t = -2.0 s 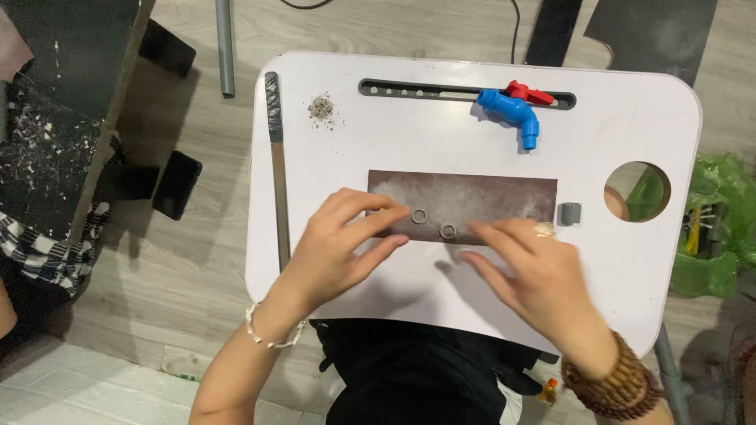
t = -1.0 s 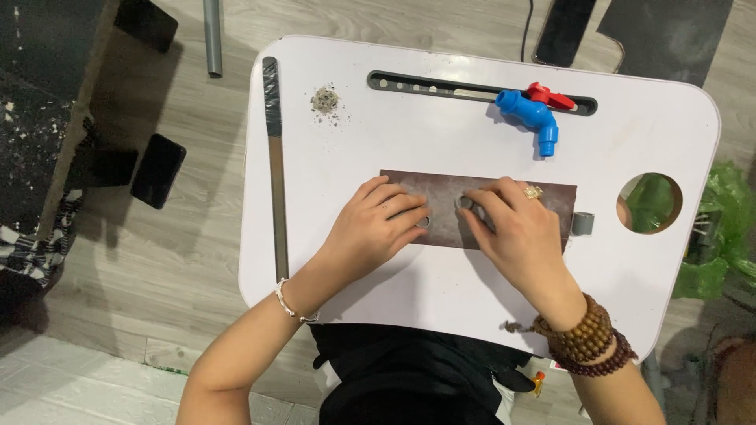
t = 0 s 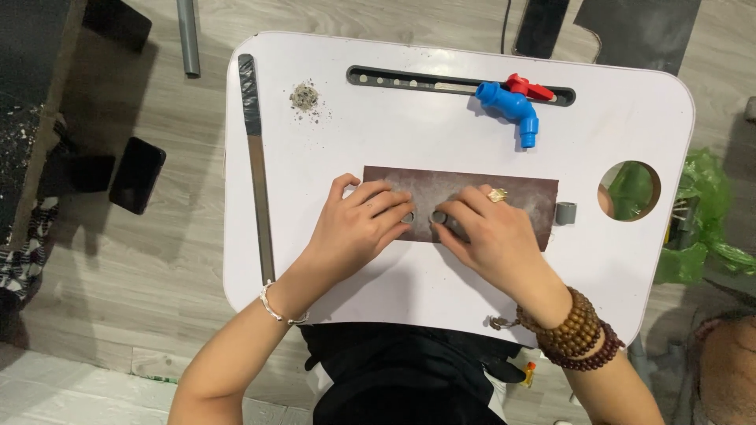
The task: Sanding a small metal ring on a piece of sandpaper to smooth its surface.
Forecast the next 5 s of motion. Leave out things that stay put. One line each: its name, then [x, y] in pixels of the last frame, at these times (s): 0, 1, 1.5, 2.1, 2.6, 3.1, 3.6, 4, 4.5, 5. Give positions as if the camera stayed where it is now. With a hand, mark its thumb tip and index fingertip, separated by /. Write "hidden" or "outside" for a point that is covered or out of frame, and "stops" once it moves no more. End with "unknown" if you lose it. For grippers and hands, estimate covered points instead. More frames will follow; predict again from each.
small gray ring: [408, 217] [431, 214] [448, 226] [460, 225] [458, 225] [456, 222] [454, 219] [454, 220] [436, 212] [423, 172]
small gray ring: [439, 217] [444, 211] [474, 226] [464, 224] [462, 225] [461, 220] [459, 218] [460, 218] [458, 215] [458, 206]
left hand: [411, 224]/[408, 206] [425, 229]/[436, 209] [445, 238]/[455, 215] [454, 235]/[462, 211] [453, 236]/[460, 213] [451, 233]/[458, 211] [453, 231]/[458, 208] [451, 231]/[458, 209] [440, 217]/[446, 195] [422, 181]/[430, 163]
right hand: [441, 222]/[445, 209] [451, 219]/[452, 205] [480, 236]/[476, 211] [466, 237]/[466, 209] [464, 237]/[463, 211] [461, 233]/[461, 208] [459, 230]/[461, 205] [459, 231]/[459, 205] [460, 224]/[462, 201] [464, 212]/[460, 201]

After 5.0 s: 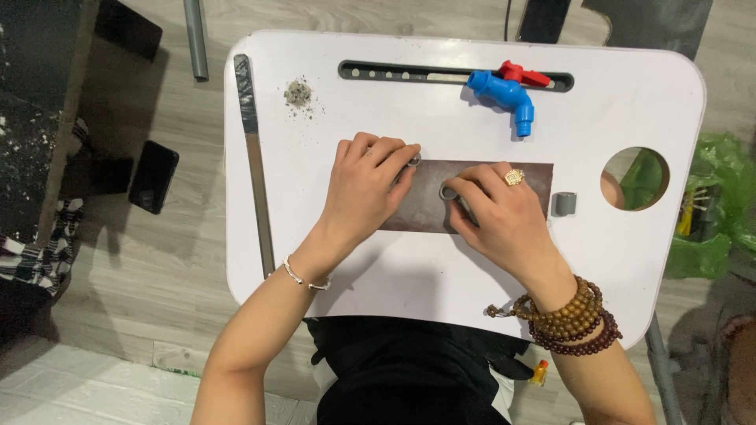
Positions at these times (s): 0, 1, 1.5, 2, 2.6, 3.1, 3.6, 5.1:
small gray ring: [413, 158] [400, 133] stops
small gray ring: [448, 191] [449, 191] [448, 185] [450, 186] [452, 191] [443, 193] [437, 197] [424, 204]
left hand: [413, 167]/[419, 148] [419, 215]/[421, 177] [422, 213]/[420, 175] [421, 215]/[419, 176] [418, 215]/[419, 177] [418, 215]/[419, 176] [415, 222]/[419, 175] [416, 222]/[421, 162]
right hand: [455, 198]/[450, 186] [447, 202]/[447, 178] [449, 187]/[446, 176] [451, 188]/[447, 175] [449, 193]/[449, 183] [445, 197]/[442, 187] [439, 196]/[435, 188] [434, 199]/[428, 196]

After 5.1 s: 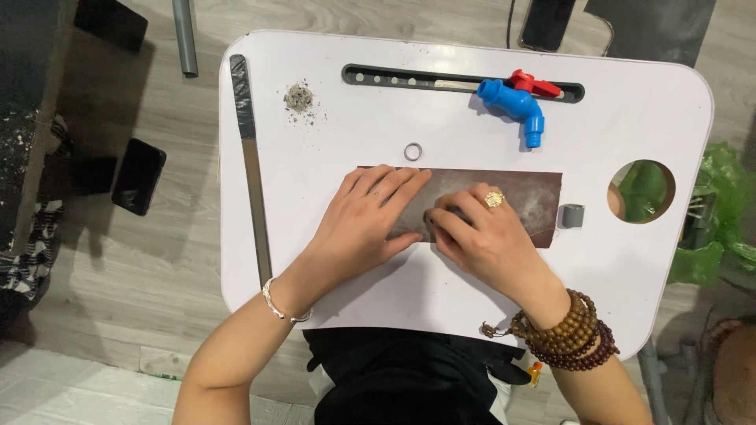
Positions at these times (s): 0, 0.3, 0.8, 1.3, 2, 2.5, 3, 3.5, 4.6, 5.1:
small gray ring: [430, 218] [429, 220] [446, 214] [448, 211] [447, 186] [439, 186] [433, 173] [422, 190] [431, 190] [432, 175]
left hand: [419, 235]/[427, 175] [418, 236]/[426, 172] [417, 238]/[425, 172] [415, 237]/[423, 173] [421, 234]/[416, 185] [421, 233]/[417, 174] [419, 233]/[414, 169] [413, 234]/[411, 163] [408, 219]/[409, 143] [404, 218]/[405, 148]
right hand: [440, 214]/[435, 211] [438, 218]/[433, 214] [450, 216]/[444, 206] [449, 215]/[445, 201] [451, 193]/[446, 179] [445, 192]/[439, 177] [436, 185]/[431, 169] [427, 195]/[423, 181] [440, 194]/[431, 182] [439, 187]/[431, 175]

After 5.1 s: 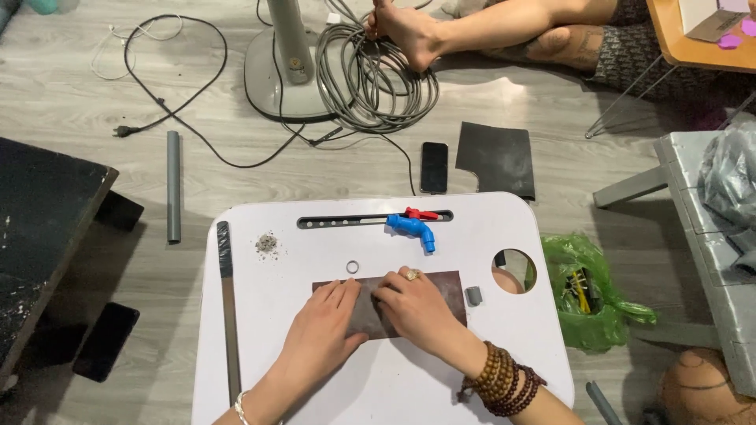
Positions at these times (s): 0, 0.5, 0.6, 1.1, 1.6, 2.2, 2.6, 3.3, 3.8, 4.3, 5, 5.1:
small gray ring: [377, 299] [367, 310] [374, 311] [369, 294] [368, 304] [362, 300] [363, 302] [377, 310] [367, 325] [394, 327] [406, 305] [409, 313]
left hand: [364, 339]/[355, 284] [365, 334]/[352, 281] [362, 333]/[351, 280] [361, 331]/[349, 280] [364, 331]/[350, 280] [361, 337]/[347, 285] [361, 338]/[353, 289] [359, 343]/[358, 298] [358, 344]/[357, 297] [362, 344]/[358, 299] [360, 346]/[359, 300] [358, 347]/[364, 300]
right hand: [383, 307]/[376, 299] [377, 314]/[368, 307] [382, 315]/[373, 306] [379, 304]/[369, 293] [377, 313]/[369, 300] [369, 310]/[360, 297] [373, 310]/[365, 304] [380, 316]/[376, 312] [376, 328]/[369, 324] [397, 327]/[391, 322] [413, 309]/[406, 300] [418, 317]/[411, 306]

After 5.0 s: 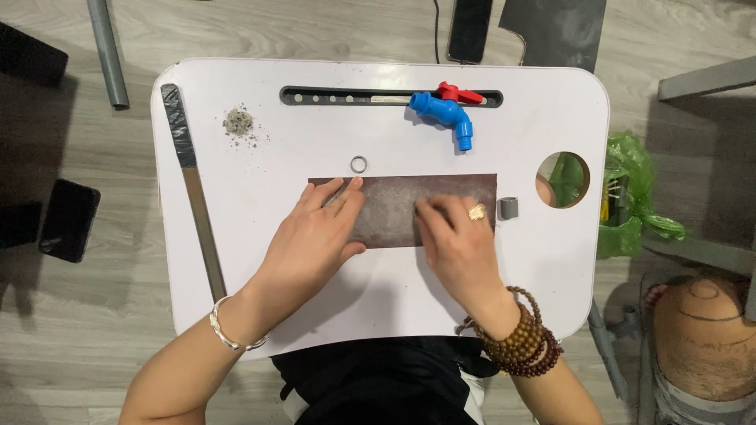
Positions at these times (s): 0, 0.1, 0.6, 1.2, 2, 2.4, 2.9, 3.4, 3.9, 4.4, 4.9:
small gray ring: [419, 209] [422, 218] [457, 204] [452, 208] [438, 217] [438, 217] [438, 217] [438, 217] [439, 201] [437, 197] [411, 251]
short gray pipe piece: [509, 208] [509, 208] [509, 208] [509, 208] [524, 186] [506, 164] [513, 155] stops
left hand: [358, 253]/[359, 198] [356, 253]/[366, 198] [359, 252]/[372, 205] [360, 252]/[371, 206] [363, 251]/[374, 207] [360, 252]/[373, 207] [361, 252]/[374, 206] [359, 251]/[371, 205] [359, 253]/[372, 208] [356, 253]/[370, 206] [399, 267]/[419, 220]
right hand: [426, 213]/[420, 202] [432, 222]/[425, 210] [453, 213]/[452, 204] [448, 215]/[449, 203] [514, 190]/[533, 160] [501, 169]/[513, 137] [506, 167]/[533, 128] [436, 231]/[442, 207] [439, 211]/[442, 198] [434, 205]/[437, 204] [415, 250]/[411, 254]

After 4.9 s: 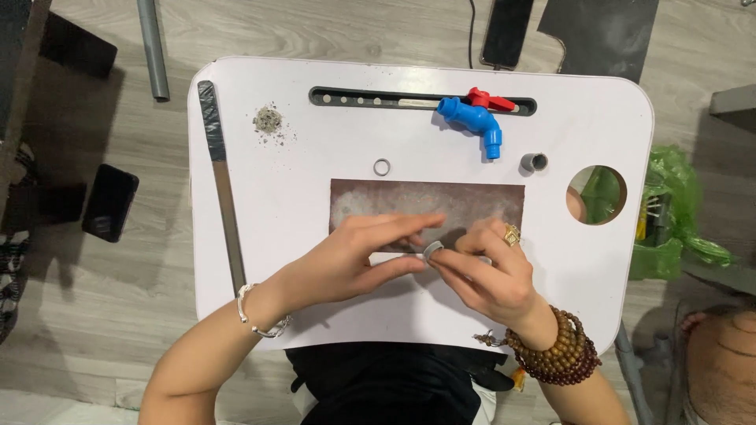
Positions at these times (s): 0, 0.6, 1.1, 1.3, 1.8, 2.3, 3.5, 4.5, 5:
small gray ring: [432, 250] [424, 261] [424, 263] [422, 258] [418, 244] [412, 226] [418, 213] [451, 202] [451, 202]
left hand: [421, 266]/[443, 220] [416, 266]/[436, 251] [416, 267]/[436, 254] [415, 264]/[433, 251] [412, 258]/[427, 236] [406, 239]/[420, 218] [403, 228]/[408, 178] [399, 224]/[407, 166] [397, 224]/[403, 165]
right hand: [437, 249]/[433, 253] [434, 259]/[433, 264] [431, 261]/[430, 273] [435, 259]/[432, 268] [468, 215]/[467, 212] [449, 226]/[449, 205] [423, 219]/[421, 202] [432, 273]/[478, 278] unknown

